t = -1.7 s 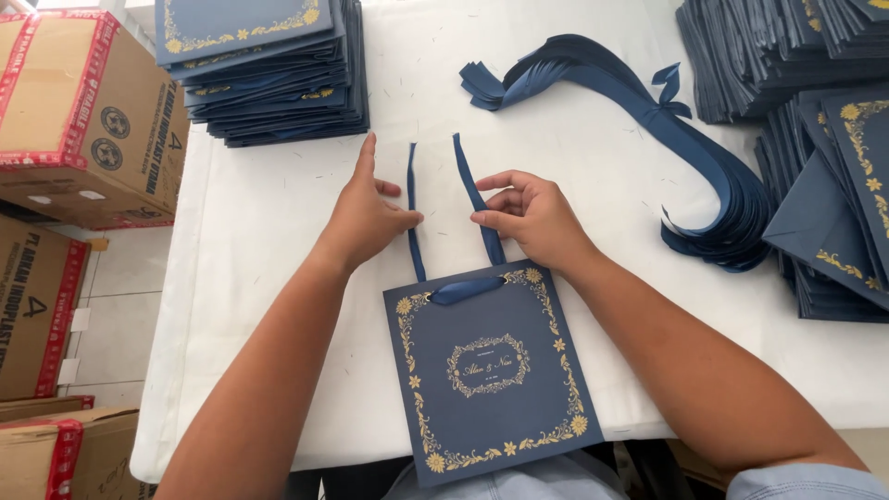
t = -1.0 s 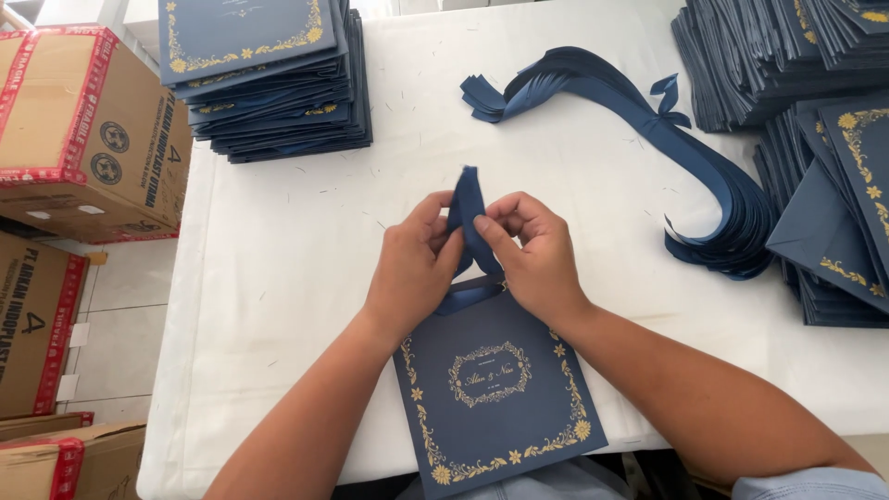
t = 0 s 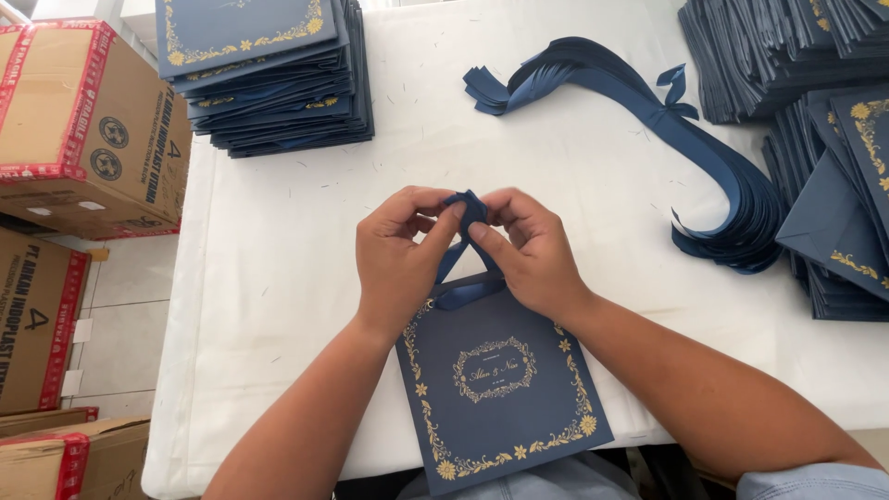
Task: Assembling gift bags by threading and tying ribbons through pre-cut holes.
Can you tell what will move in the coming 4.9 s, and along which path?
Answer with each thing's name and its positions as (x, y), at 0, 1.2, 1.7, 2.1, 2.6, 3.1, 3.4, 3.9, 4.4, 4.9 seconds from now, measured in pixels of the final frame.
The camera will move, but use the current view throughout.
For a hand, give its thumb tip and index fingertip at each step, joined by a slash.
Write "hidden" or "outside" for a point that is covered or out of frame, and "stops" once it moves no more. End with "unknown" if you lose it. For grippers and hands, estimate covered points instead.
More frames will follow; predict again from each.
navy gift bag with gold floral border: (496, 375) (497, 374) (496, 374) (496, 373) (496, 374) (495, 354) (500, 328) (490, 295) (495, 302) (489, 310)
navy satin ribbon: (463, 236) (472, 258) (463, 260) (464, 260) (467, 252) (466, 224) (451, 216) (469, 229) stops
left hand: (466, 203)/(462, 199) (472, 232)/(471, 224) (459, 206)/(464, 209) (464, 209)/(464, 199) (444, 197)/(448, 195) (407, 176)/(421, 189) (418, 184)/(420, 198) (456, 209)/(458, 215) (456, 236)/(436, 186) (447, 244)/(437, 176)
right hand: (468, 218)/(466, 221) (473, 234)/(470, 239) (479, 220)/(477, 216) (479, 218)/(472, 218) (470, 229)/(470, 211) (478, 223)/(473, 220) (490, 208)/(469, 232) (463, 224)/(454, 189) (466, 230)/(450, 225) (459, 232)/(463, 242)

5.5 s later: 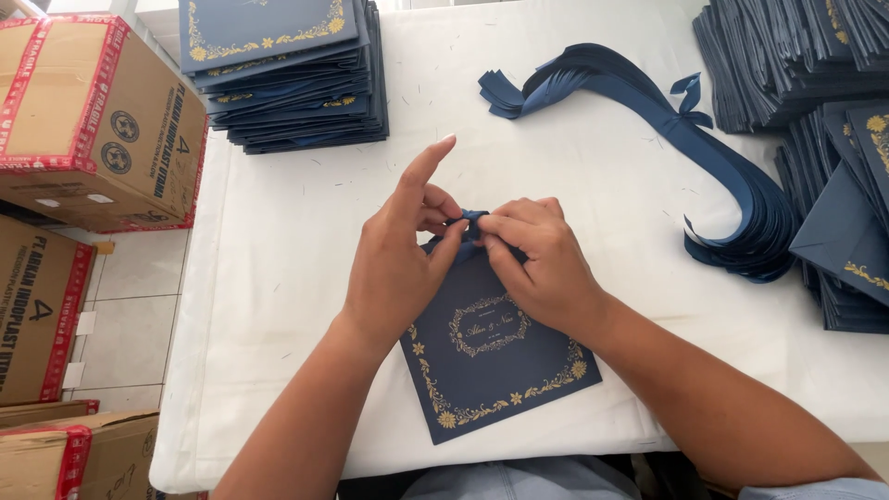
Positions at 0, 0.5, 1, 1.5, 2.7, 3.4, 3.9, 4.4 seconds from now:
navy gift bag with gold floral border: (490, 326) (494, 329) (504, 347) (504, 343) (506, 348) (504, 356) (508, 362) (519, 366)
navy satin ribbon: (472, 225) (482, 233) (473, 245) (478, 254) (497, 241) (490, 229) stops
left hand: (458, 228)/(443, 139) (469, 235)/(454, 142) (440, 221)/(441, 164) (477, 225)/(441, 189) (484, 233)/(488, 224) (478, 216)/(484, 211) stops
right hand: (484, 233)/(469, 235) (476, 231)/(487, 201) (476, 239)/(479, 233) (480, 226)/(483, 224) (497, 224)/(500, 220) (489, 219)/(471, 234) (494, 219)/(485, 243) (492, 217)/(470, 233)

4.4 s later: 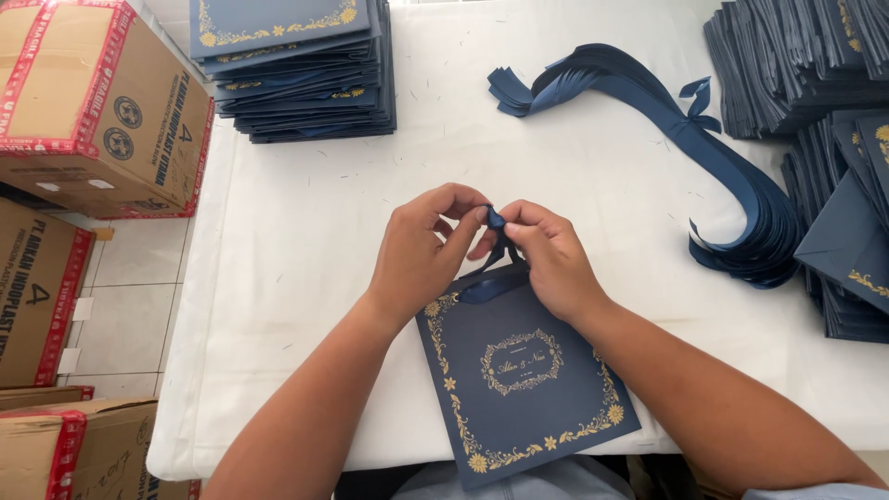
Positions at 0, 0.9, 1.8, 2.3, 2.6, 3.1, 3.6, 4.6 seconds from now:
navy satin ribbon: (497, 229) (497, 226) (508, 223) (503, 216) (506, 216) (508, 218) (517, 221) (507, 215)
left hand: (485, 211)/(488, 208) (497, 219)/(514, 218) (503, 220)/(510, 242) (498, 221)/(504, 240) (492, 223)/(507, 238) (496, 219)/(502, 244) (494, 223)/(509, 240) (491, 212)/(505, 238)
right hand: (501, 216)/(478, 231) (522, 210)/(515, 192) (525, 207)/(521, 216) (521, 209)/(518, 216) (528, 203)/(522, 211) (498, 231)/(508, 198) (504, 225)/(510, 216) (521, 207)/(520, 210)

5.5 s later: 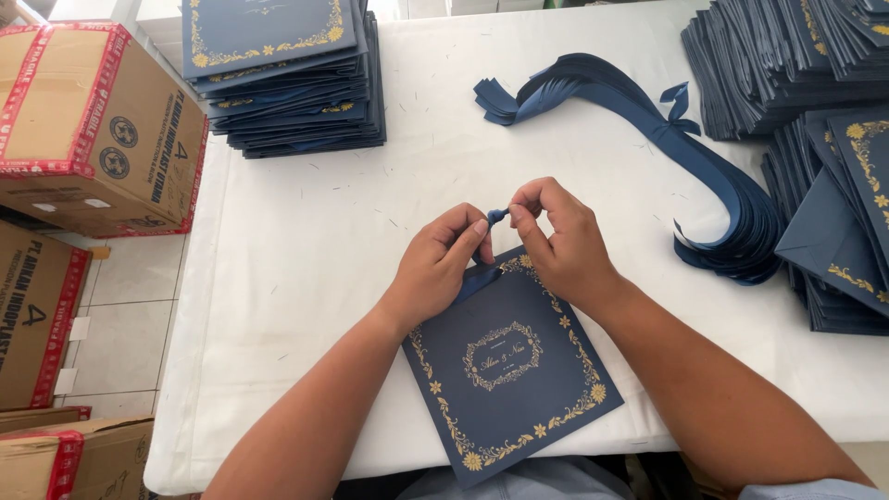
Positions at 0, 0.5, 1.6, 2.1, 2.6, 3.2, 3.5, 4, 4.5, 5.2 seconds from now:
navy gift bag with gold floral border: (504, 358) (505, 358) (504, 358) (504, 358) (504, 358) (517, 357) (556, 354) (559, 386) (562, 413) (546, 300)
navy satin ribbon: (493, 219) (512, 223) (494, 222) (494, 226) (499, 230) (499, 231) (583, 247) (527, 390) (511, 333) (492, 271)
left hand: (480, 219)/(491, 246) (486, 223)/(496, 246) (488, 226)/(495, 244) (490, 231)/(492, 252) (484, 233)/(491, 251) (443, 322)/(436, 285) (474, 352)/(469, 338) (502, 441)/(508, 462) (523, 473)/(515, 493) (411, 284)/(436, 267)
right hand: (518, 207)/(513, 211) (498, 227)/(499, 219) (510, 205)/(505, 215) (497, 226)/(495, 214) (500, 227)/(500, 224) (522, 198)/(524, 196) (643, 165)/(741, 125) (569, 431)/(545, 407) outside/(553, 431) (616, 330)/(610, 326)

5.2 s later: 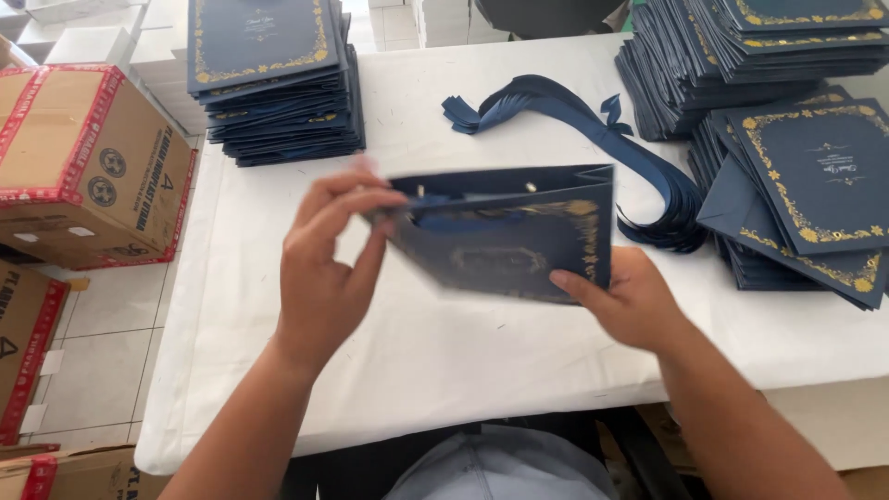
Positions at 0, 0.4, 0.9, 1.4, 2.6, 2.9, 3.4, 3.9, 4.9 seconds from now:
navy gift bag with gold floral border: (497, 243) (492, 250) (510, 254) (450, 263) (450, 262) (450, 262) (448, 258) stops
navy satin ribbon: hidden hidden hidden hidden (669, 95) (662, 101) (475, 208) (499, 235) (542, 287)
left hand: (383, 217)/(401, 198) (433, 253)/(410, 199) (442, 274)/(450, 234) (431, 250)/(433, 211) (452, 256)/(434, 204) (461, 261)/(431, 188) (418, 240)/(402, 229) (420, 232)/(409, 183) (430, 231)/(438, 229)
right hand: (561, 275)/(558, 278) (454, 356)/(466, 281) (445, 370)/(469, 280) (473, 363)/(464, 292) (703, 91)/(693, 91) (559, 138)/(554, 140) (526, 174)/(529, 173) unknown

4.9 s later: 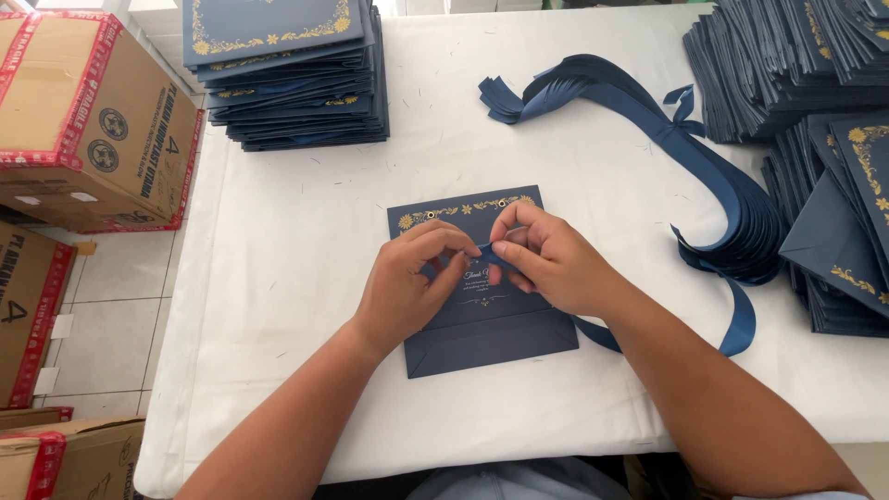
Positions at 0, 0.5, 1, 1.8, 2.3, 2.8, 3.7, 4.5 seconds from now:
navy satin ribbon: (597, 333) (601, 345) (524, 276) (729, 334) (734, 333) (736, 332) stops
right hand: (498, 246)/(491, 248) (487, 258)/(481, 257) (496, 240)/(486, 260) (497, 261)/(489, 258) (489, 266)/(488, 247) (500, 263)/(495, 258) (485, 259)/(484, 260) (486, 260)/(483, 264)

